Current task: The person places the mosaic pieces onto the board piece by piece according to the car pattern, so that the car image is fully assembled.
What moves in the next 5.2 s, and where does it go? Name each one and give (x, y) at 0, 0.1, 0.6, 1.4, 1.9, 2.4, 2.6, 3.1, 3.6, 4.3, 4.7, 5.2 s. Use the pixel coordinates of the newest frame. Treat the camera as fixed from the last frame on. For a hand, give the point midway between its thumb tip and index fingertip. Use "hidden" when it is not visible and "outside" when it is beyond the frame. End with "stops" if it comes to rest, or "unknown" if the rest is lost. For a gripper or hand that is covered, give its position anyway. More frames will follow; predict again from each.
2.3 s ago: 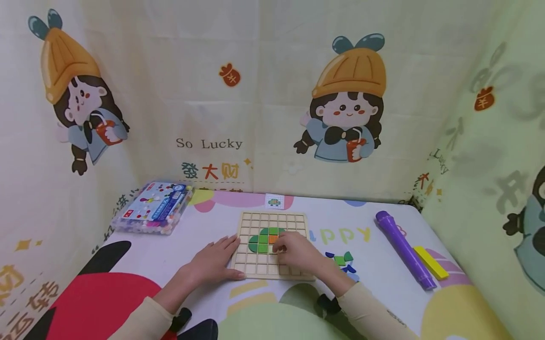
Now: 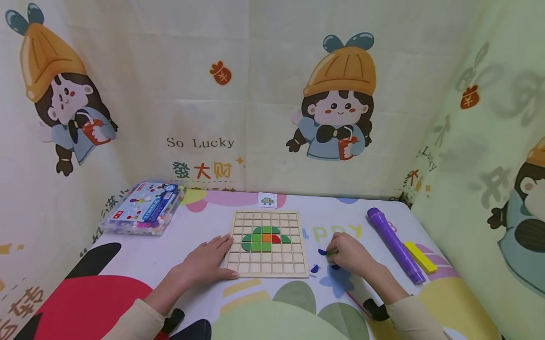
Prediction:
light green square tile: (332, 253) (332, 253) (294, 247) (277, 247) stops
dark green quarter-circle tile: hidden hidden hidden hidden (341, 253) (302, 238) (289, 243) (285, 248) stops
blue semicircle tile: (323, 252) (323, 252) (323, 252) (323, 252) (323, 252) hidden hidden hidden hidden (303, 249) (278, 258) (277, 259)
right hand: (330, 258) (331, 260) (294, 247) (305, 251) (343, 255) (302, 241) (291, 246) (288, 252) (302, 246) (306, 254) (279, 258) (306, 267)

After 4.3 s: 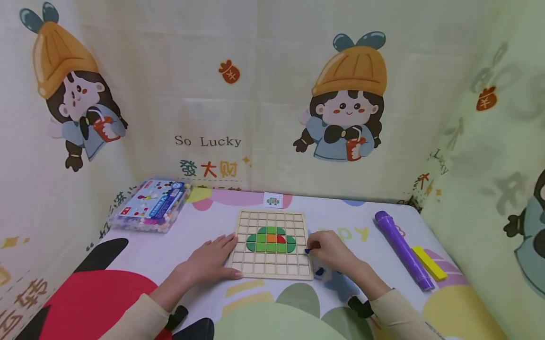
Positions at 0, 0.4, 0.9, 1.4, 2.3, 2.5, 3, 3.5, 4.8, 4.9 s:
blue semicircle tile: (307, 251) (282, 259) stops
blue semicircle tile: (319, 272) (319, 270) (318, 269) (317, 267) (281, 256) stops
blue semicircle tile: hidden hidden hidden hidden hidden hidden (338, 268) (323, 261) (259, 259) (260, 259)
right hand: (311, 256) (283, 259) (310, 269) (315, 271) (278, 256) (286, 252) (339, 269) (324, 265) (263, 261) (273, 259)

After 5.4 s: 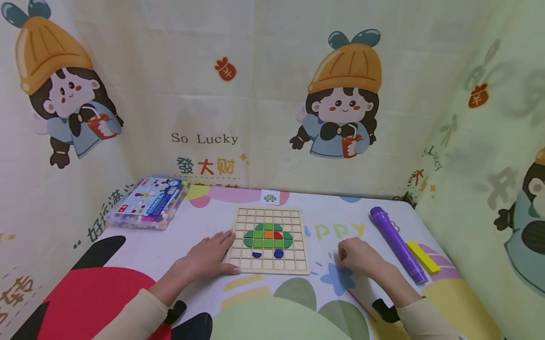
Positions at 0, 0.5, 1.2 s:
blue semicircle tile: (344, 263) (344, 262) (284, 246)
right hand: (340, 265) (345, 271) (284, 248)

